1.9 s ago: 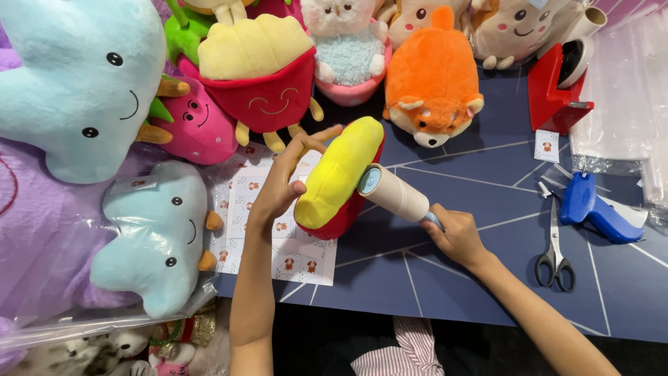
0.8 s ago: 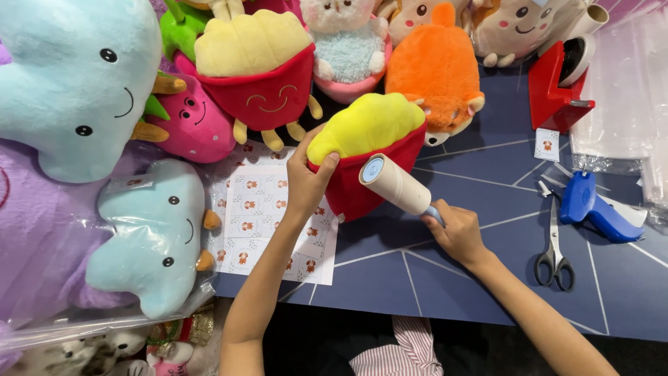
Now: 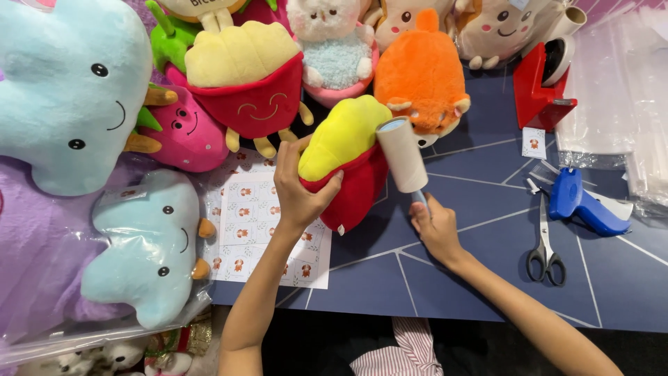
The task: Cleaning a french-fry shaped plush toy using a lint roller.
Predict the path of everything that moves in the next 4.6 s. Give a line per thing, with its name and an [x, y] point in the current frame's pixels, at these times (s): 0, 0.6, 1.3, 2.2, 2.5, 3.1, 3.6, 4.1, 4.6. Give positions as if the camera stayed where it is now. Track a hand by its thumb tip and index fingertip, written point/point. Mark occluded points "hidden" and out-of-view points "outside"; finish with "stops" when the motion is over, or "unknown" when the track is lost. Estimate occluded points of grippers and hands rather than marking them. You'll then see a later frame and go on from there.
red and bright yellow french-fry plush: [347, 162] [336, 163] [338, 164] [333, 163] [335, 162] [340, 167] [340, 165] [355, 152] [358, 153]
white lint roller with blue handle: [405, 162] [365, 180] [389, 154] [374, 167] [397, 146] [406, 141] [381, 162] [351, 193] [354, 184]
left hand: [340, 171]/[312, 136] [321, 180]/[297, 148] [334, 192]/[304, 158] [319, 186]/[294, 150] [323, 191]/[299, 155] [331, 196]/[308, 159] [336, 191]/[307, 151] [337, 183]/[307, 160] [336, 187]/[311, 158]
right hand: [416, 202]/[412, 215] [385, 210]/[393, 211] [400, 193]/[399, 199] [391, 203]/[391, 209] [416, 188]/[410, 210] [437, 180]/[434, 205] [413, 201]/[421, 207] [389, 218]/[406, 218] [389, 217]/[405, 217]

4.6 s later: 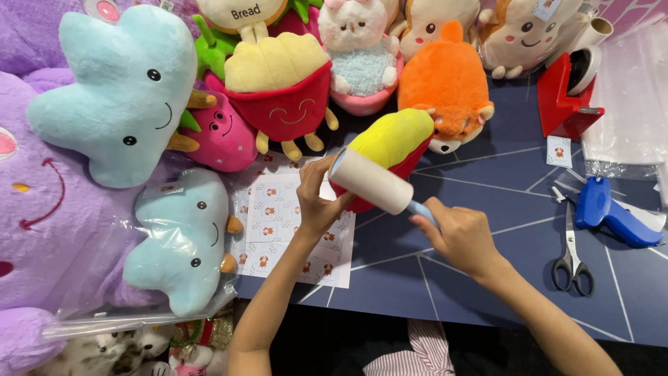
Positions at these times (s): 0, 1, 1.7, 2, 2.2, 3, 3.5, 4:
red and bright yellow french-fry plush: [386, 155] [375, 167] [375, 164] [374, 164] [371, 162] [370, 170] [379, 181] [373, 168]
white lint roller with blue handle: [380, 185] [399, 162] [394, 190] [428, 153] [394, 198] [430, 160] [427, 185] [404, 220]
left hand: [363, 187]/[340, 158] [339, 162]/[330, 155] [334, 155]/[330, 145] [334, 155]/[331, 145] [331, 153]/[329, 145] [329, 153]/[329, 148] [339, 160]/[341, 150] [326, 154]/[327, 142]
right hand: [414, 217]/[429, 219] [422, 199]/[435, 202] [423, 212]/[440, 218] [444, 188]/[457, 202] [426, 214]/[443, 219] [454, 190]/[467, 204] [458, 204]/[475, 214] [436, 224]/[460, 232]

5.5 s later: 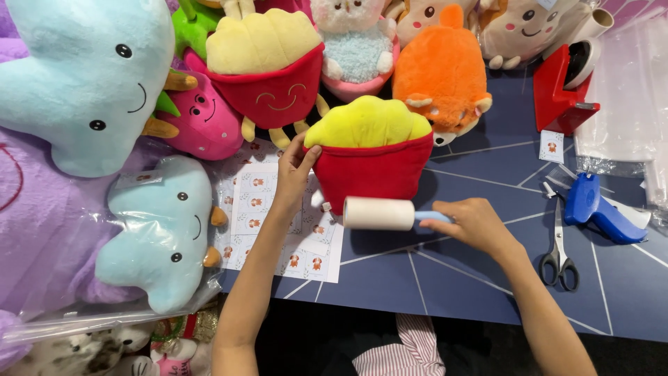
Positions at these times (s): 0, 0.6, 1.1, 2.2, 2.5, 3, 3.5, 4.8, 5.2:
red and bright yellow french-fry plush: [369, 155] [370, 158] [362, 158] [354, 164] [355, 164] [355, 165] [360, 165] [368, 169] [354, 160]
white lint roller with blue handle: [389, 214] [394, 198] [397, 184] [399, 193] [395, 200] [403, 173] [406, 173] [406, 170] [415, 166]
left hand: [318, 145]/[318, 127] [326, 151]/[321, 138] [323, 150]/[318, 138] [318, 147]/[312, 139] [318, 147]/[313, 137] [318, 145]/[313, 138] [323, 147]/[317, 141] [330, 151]/[323, 144] [317, 145]/[311, 138]
right hand: [421, 220]/[443, 223] [427, 211]/[447, 220] [430, 207]/[447, 217] [432, 211]/[455, 219] [428, 216]/[450, 222] [431, 205]/[450, 213] [432, 204]/[452, 212] [431, 202]/[449, 213] [441, 199]/[461, 207]

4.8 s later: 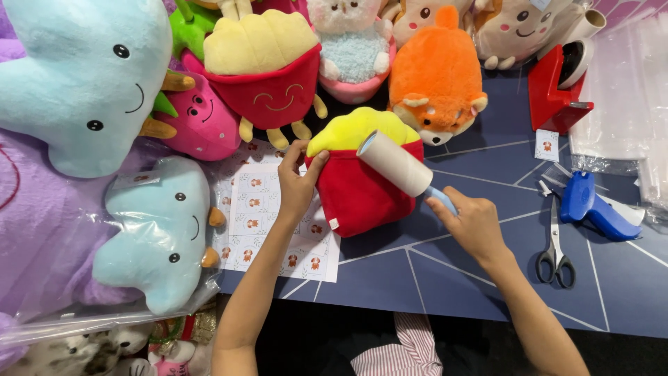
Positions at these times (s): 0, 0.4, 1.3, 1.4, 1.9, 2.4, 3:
red and bright yellow french-fry plush: [365, 169] [352, 160] [347, 156] [348, 155] [346, 150] stops
white lint roller with blue handle: [403, 170] [412, 166] [408, 165] [399, 178] [391, 189] [399, 174] [377, 195]
left hand: [327, 151]/[321, 145] [315, 145]/[308, 139] [311, 148]/[303, 145] [311, 147]/[303, 146] [311, 148]/[302, 144] stops
right hand: [428, 202]/[446, 212] [438, 198]/[458, 207] [434, 200]/[451, 208] [428, 207]/[444, 215] [422, 211]/[440, 220] [426, 207]/[443, 213] [409, 218]/[425, 222]

